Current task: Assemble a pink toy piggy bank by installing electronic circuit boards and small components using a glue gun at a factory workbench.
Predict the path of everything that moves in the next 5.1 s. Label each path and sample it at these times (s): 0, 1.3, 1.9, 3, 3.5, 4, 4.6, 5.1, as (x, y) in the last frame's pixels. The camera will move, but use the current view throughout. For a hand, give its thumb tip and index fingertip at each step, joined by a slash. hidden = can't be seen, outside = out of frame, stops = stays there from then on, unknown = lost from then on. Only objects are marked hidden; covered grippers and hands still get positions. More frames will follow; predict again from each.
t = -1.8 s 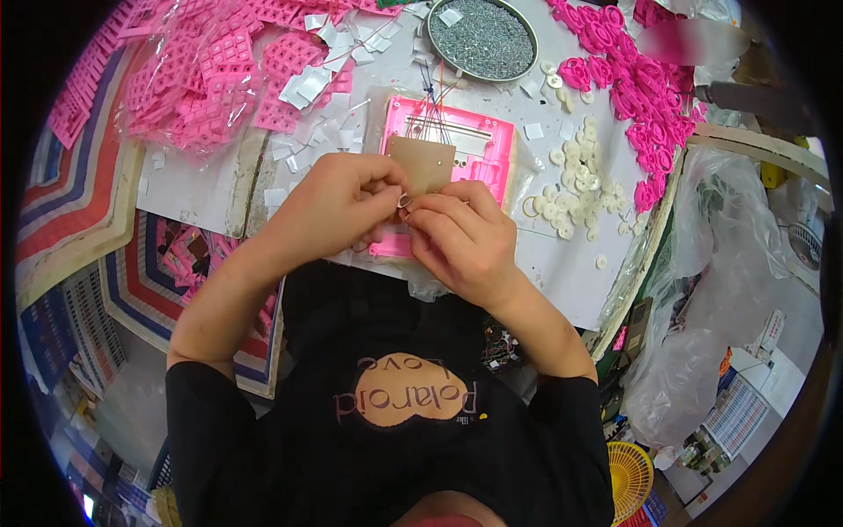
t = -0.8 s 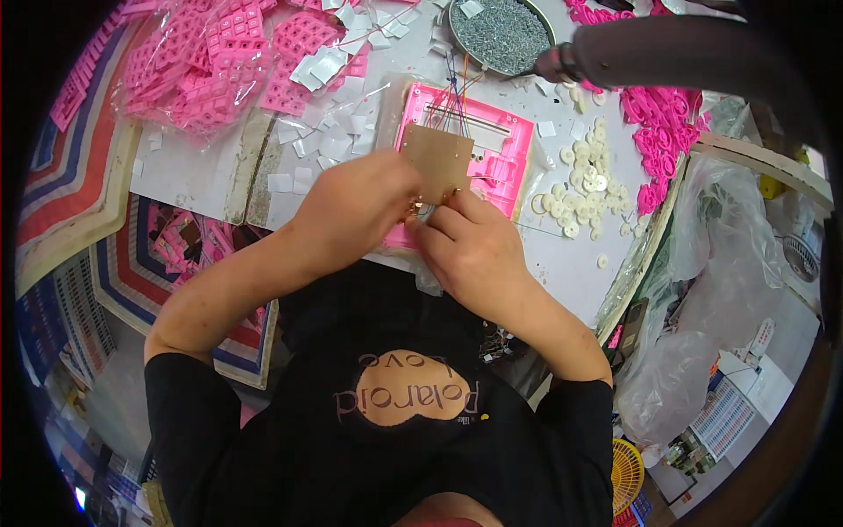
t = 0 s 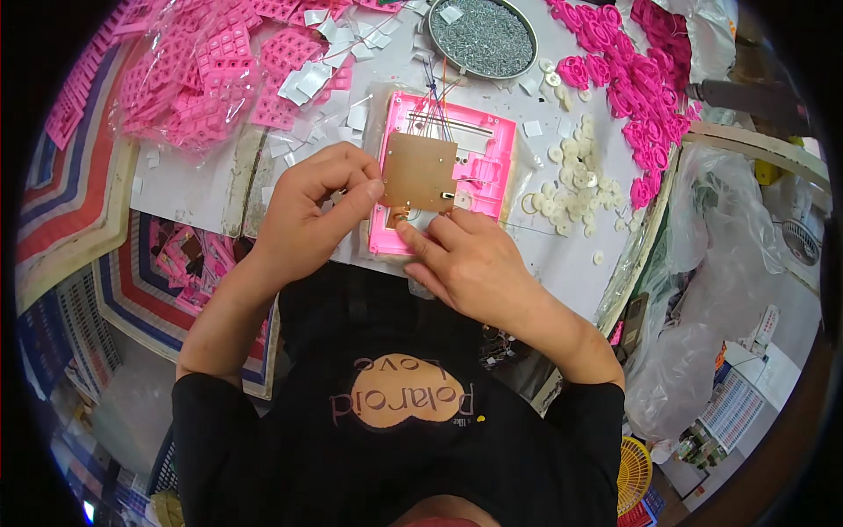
tiny wired switch: hidden (479, 254) (460, 255) (474, 255) stops
left hand: (371, 186)/(360, 208) (460, 222)/(460, 215) (438, 258)/(451, 247) (425, 273)/(467, 256) (426, 272)/(463, 253) (430, 120)/(422, 91) (432, 114)/(426, 102) (442, 124)/(443, 112)
right hand: (416, 266)/(402, 225) (477, 259)/(480, 243) (470, 268)/(467, 259) (483, 271)/(478, 252) (441, 124)/(452, 118) (461, 124)/(464, 126) (417, 215)/(410, 205) (479, 135)/(485, 129)

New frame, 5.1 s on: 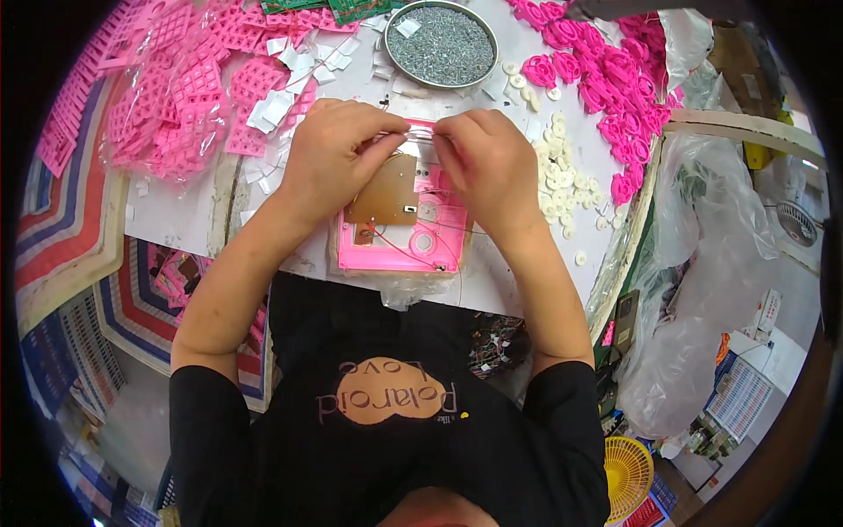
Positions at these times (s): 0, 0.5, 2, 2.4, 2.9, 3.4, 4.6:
left hand: (400, 139)/(400, 127) (408, 158)/(410, 152) (406, 154)/(410, 148) (405, 153)/(410, 144) (414, 151)/(412, 140) (406, 152)/(401, 137) (390, 163)/(398, 153)
right hand: (438, 146)/(444, 139) (424, 209)/(427, 201) (435, 170)/(437, 163) (440, 200)/(432, 183) (431, 196)/(423, 165) (430, 199)/(424, 167) (417, 190)/(408, 140)

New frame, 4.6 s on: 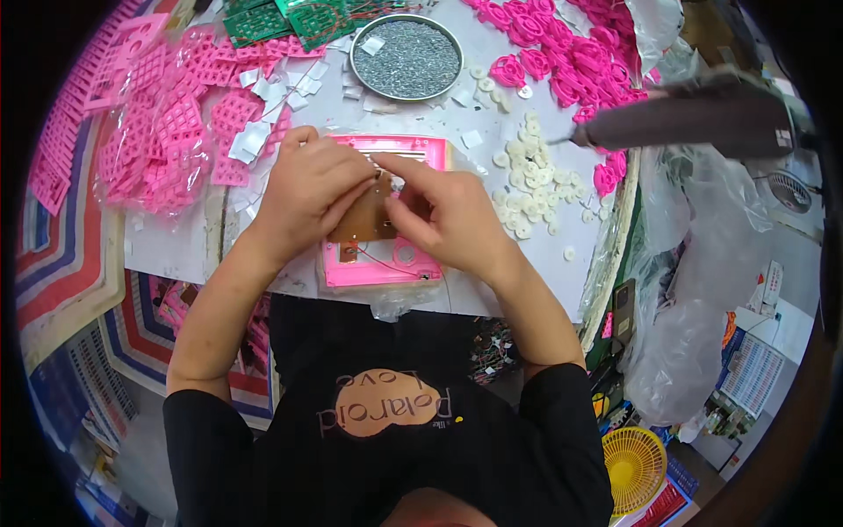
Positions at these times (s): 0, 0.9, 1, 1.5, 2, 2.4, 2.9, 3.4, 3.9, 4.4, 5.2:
black plastic roller mechanism: hidden hidden hidden (482, 28) (375, 221) (375, 219) (373, 211) stops
left hand: (366, 181)/(371, 171) (344, 175)/(343, 171) (348, 183)/(346, 176) (330, 177)/(328, 171) (338, 181)/(338, 172) (349, 202)/(358, 187) (349, 194)/(360, 184) (346, 187)/(338, 180) (348, 185)/(348, 178) (345, 193)/(349, 181) (359, 193)/(351, 188)
right hand: (394, 204)/(380, 157) (437, 27)/(430, 12) outside (495, 34)/outside (406, 246)/(392, 184) (411, 243)/(397, 197) (409, 233)/(390, 190) (411, 223)/(384, 176) (414, 222)/(379, 178) (414, 222)/(381, 178) (409, 222)/(379, 197)

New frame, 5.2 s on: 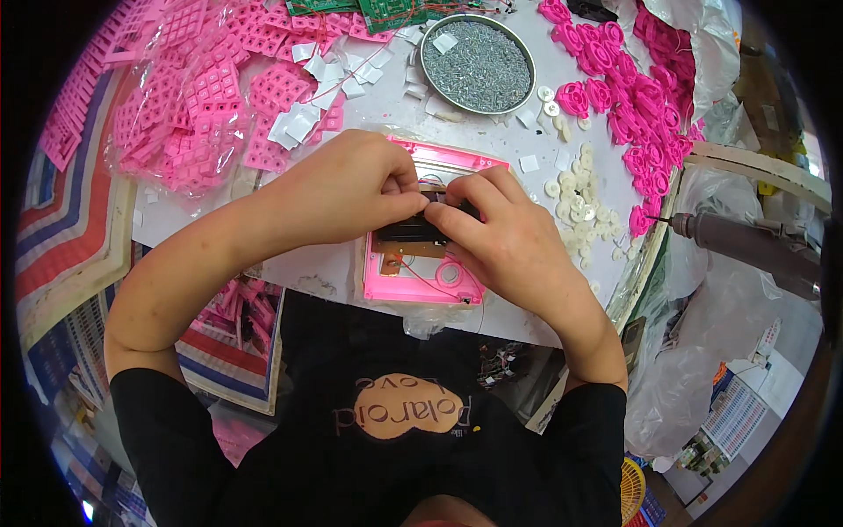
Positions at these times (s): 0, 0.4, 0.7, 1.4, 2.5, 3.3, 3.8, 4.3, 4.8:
black plastic roller mechanism: (423, 223) (424, 223) (429, 223) (427, 225) (463, 233) (426, 223) (418, 227) (414, 227) (431, 226)
grey electric screwdriver: (751, 248) (751, 248) (751, 248) (751, 248) (700, 285) (660, 324) (630, 307) (592, 347) (749, 179)
left hand: (414, 205)/(403, 197) (415, 211)/(402, 200) (409, 215)/(398, 209) (417, 209)/(402, 197) (456, 206)/(447, 195) (414, 246)/(412, 206) (407, 254)/(401, 211) (411, 254)/(405, 211) (405, 254)/(409, 208)
right hand: (458, 243)/(434, 214) (454, 254)/(441, 217) (450, 263)/(439, 217) (458, 272)/(447, 226) (678, 294)/(701, 205) (569, 347)/(610, 272) (459, 280)/(496, 233) (406, 295)/(452, 260) (457, 281)/(454, 159)

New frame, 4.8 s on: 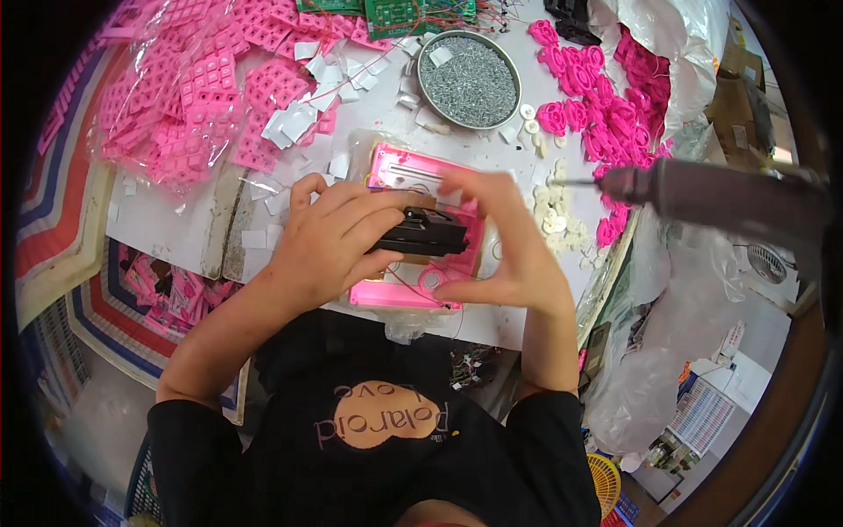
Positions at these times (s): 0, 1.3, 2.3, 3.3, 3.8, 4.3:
pink plastic front panel: (421, 229) (421, 229) (421, 229) (421, 229) (421, 229) (214, 347)
brown circuit board with wires: (408, 227) (408, 227) (408, 227) (408, 227) (408, 227) (193, 348)
black plastic roller mechanism: (420, 233) (448, 186) (480, 192) (482, 191) (479, 194) (195, 312)
grey electric screwdriver: (718, 200) (718, 200) (685, 197) (674, 251) (626, 185) (684, 162)
left hand: (390, 260)/(398, 214) (419, 156)/(422, 125) (489, 95)/(482, 93) (449, 207)/(452, 184) (443, 202)/(455, 174) (177, 354)/(177, 299)
right hand: (443, 287)/(449, 170) (469, 203)/(466, 165) (593, 173)/(623, 85) (556, 188)/(597, 158) (477, 155)/(504, 130) (588, 115)/(596, 115)

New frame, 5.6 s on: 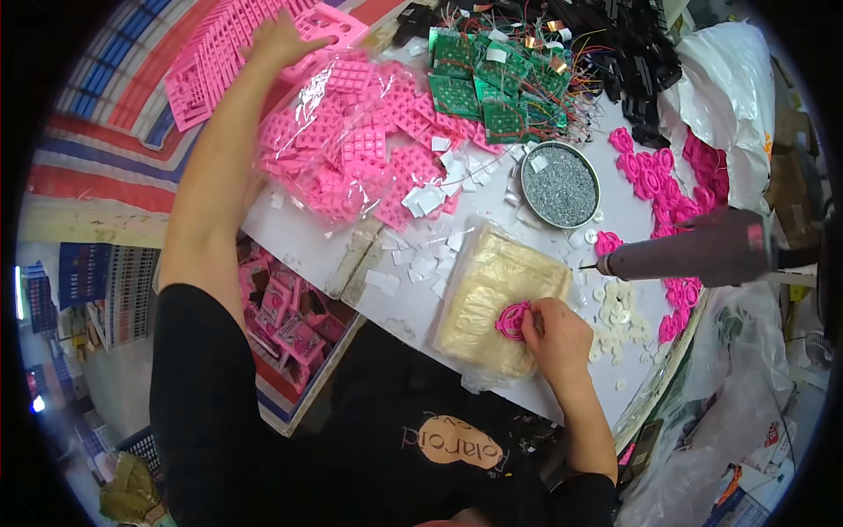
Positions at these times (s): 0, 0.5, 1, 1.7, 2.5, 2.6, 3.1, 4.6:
magenta plastic dial: (515, 321) (532, 323) stops
pink plastic front panel: (320, 37) (312, 53) (305, 67) (492, 303) (521, 304) (525, 302) (550, 308) (515, 308)
Hello Kitty printed faceplate: hidden hidden hidden (692, 430) (529, 356) (526, 353) (508, 312) (465, 312)
right hand: (527, 314)/(534, 309) (541, 320)/(552, 306) (703, 392)/(710, 391) (696, 454)/(691, 443) (570, 340)/(544, 318) (562, 323)/(547, 283) (528, 341)/(539, 291) (480, 362)/(514, 290)

